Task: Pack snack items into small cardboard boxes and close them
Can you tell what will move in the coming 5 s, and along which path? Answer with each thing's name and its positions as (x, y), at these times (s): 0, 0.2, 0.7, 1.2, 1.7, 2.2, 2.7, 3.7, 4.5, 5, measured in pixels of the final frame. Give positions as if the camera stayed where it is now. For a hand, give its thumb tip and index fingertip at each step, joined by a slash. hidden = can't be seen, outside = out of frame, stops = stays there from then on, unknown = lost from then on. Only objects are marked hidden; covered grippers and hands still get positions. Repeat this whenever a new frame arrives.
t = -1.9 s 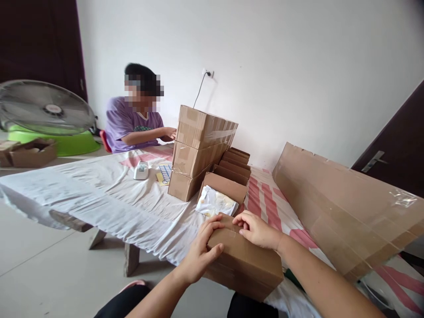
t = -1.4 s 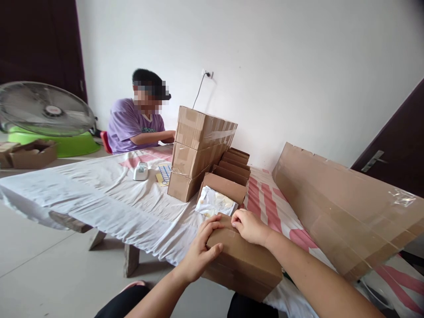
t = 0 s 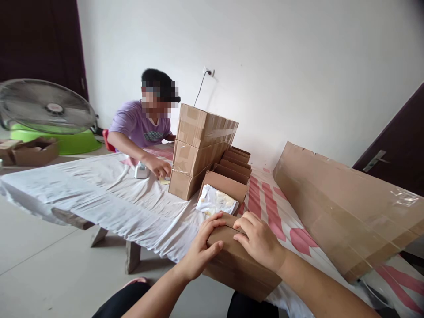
small cardboard box with notched flaps: (244, 259) (244, 259) (244, 259) (242, 260) (240, 258) (235, 260) (236, 260) (234, 260) (242, 252) (241, 253)
left hand: (223, 242)/(225, 224) (222, 241)/(225, 225) (223, 241)/(225, 224) (220, 238)/(220, 217) (222, 241)/(220, 215) (198, 221)/(206, 210) (194, 215)/(200, 217) (215, 240)/(218, 225) (222, 242)/(224, 225) (220, 242)/(223, 227)
right hand: (239, 234)/(235, 231) (235, 232)/(234, 232) (238, 228)/(235, 229) (232, 229)/(235, 228) (241, 229)/(236, 235) (239, 225)/(237, 231) (235, 226)/(236, 234) (246, 229)/(243, 234) (321, 310)/(313, 311) (320, 316)/(310, 305)

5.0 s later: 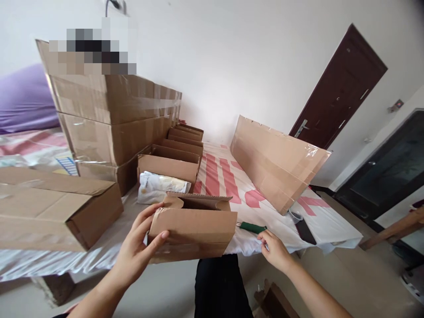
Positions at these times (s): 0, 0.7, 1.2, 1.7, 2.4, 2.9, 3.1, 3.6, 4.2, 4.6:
right hand: (264, 245)/(258, 242) (258, 244)/(257, 241) (264, 248)/(257, 247) (264, 245)/(259, 247) (262, 243)/(256, 244) (261, 243)/(257, 242) (262, 244)/(255, 242) (263, 251)/(255, 247) (262, 249)/(255, 246) (258, 253)/(250, 248)

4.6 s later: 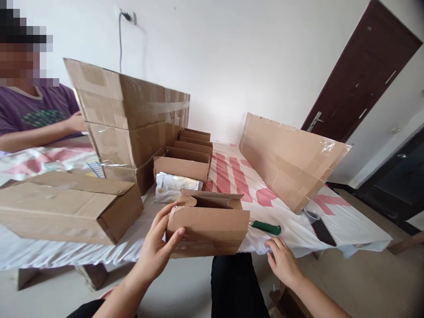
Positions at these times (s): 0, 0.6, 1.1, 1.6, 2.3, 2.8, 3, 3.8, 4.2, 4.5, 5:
small cardboard box with notched flaps: (207, 227) (215, 245) (216, 252) (209, 235) (175, 223) (165, 222) (171, 212) (180, 208) stops
red snack packet: hidden hidden hidden (208, 214) (189, 199) (174, 195) (187, 178) (183, 174) (182, 171) (199, 155) (193, 154)
left hand: (183, 226)/(183, 211) (182, 245)/(179, 250) (186, 246)/(189, 241) (180, 230)/(181, 227) (161, 222)/(140, 207) (174, 226)/(180, 209) (180, 225)/(181, 205) (190, 228)/(187, 204) (194, 229)/(187, 206) (177, 222)/(174, 205) (192, 165)/(183, 148)
right hand: (272, 252)/(264, 246) (270, 228)/(265, 222) (228, 253)/(221, 249) (219, 213)/(215, 212) (199, 191)/(198, 193) (184, 185)/(184, 188) (193, 174)/(192, 177) (191, 168)/(190, 172) (203, 154)/(200, 158) (221, 146)/(218, 150) (211, 144)/(212, 148)

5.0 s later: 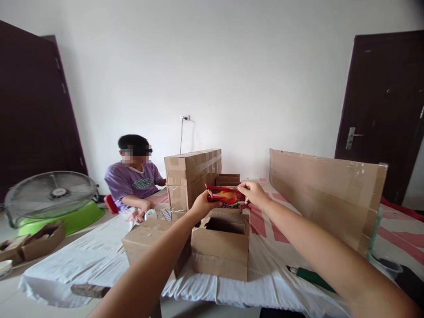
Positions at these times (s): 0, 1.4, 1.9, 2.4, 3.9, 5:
small cardboard box with notched flaps: (221, 246) (221, 246) (221, 246) (221, 246) (212, 215) (201, 204)
red snack packet: (226, 197) (227, 269) (232, 259) (234, 252) (224, 246) (228, 240)
left hand: (226, 205)/(219, 193) (215, 280)/(212, 266) (222, 266)/(218, 255) (223, 254)/(217, 244) (213, 252)/(209, 234) (219, 242)/(214, 226)
right hand: (238, 187)/(239, 190) (235, 289)/(235, 266) (240, 278)/(243, 260) (246, 271)/(254, 254) (236, 210)/(238, 194) (225, 212)/(220, 206)

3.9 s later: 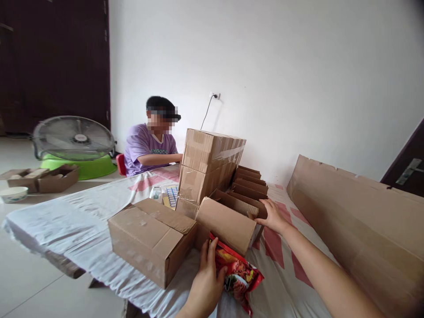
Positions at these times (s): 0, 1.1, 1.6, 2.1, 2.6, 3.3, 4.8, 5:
red snack packet: (235, 269) (241, 261) (233, 250) (218, 235) (221, 231) (225, 227) stops
small taped cardboard box: (152, 240) (152, 240) (152, 240) (152, 240) (152, 240) (153, 242) (253, 306) (253, 307)
green utility knife: hidden hidden hidden hidden hidden hidden (327, 303) (298, 267)
left hand: (217, 268)/(216, 240) (226, 255)/(224, 233) (218, 250)/(219, 237) (219, 257)/(224, 246) (217, 265)/(225, 255) (224, 300)/(235, 301) (222, 267)/(231, 247) (220, 268)/(231, 247)
right hand: (254, 219)/(260, 200) (247, 224)/(242, 213) (228, 269)/(221, 250) (216, 251)/(210, 233) (222, 237)/(217, 221) (166, 272)/(183, 226) (326, 300)/(315, 291) (299, 263)/(285, 253)

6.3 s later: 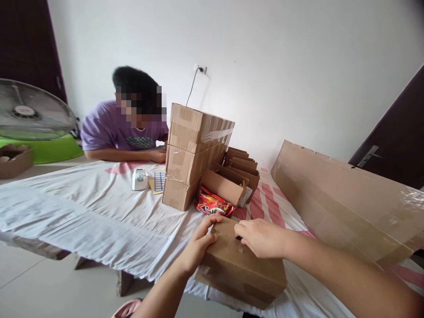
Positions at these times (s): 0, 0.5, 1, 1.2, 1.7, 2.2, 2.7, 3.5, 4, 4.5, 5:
green utility knife: (242, 237) hidden (301, 280) stops
right hand: (244, 242)/(241, 240) (277, 251)/(267, 250) (285, 274)/(280, 271) (285, 249)/(280, 245) (242, 246)/(241, 251) (244, 245)/(241, 251) (242, 243)/(240, 247) (245, 244)/(239, 248) (257, 222)/(253, 224) (252, 218)/(249, 228) (246, 234)/(244, 223)

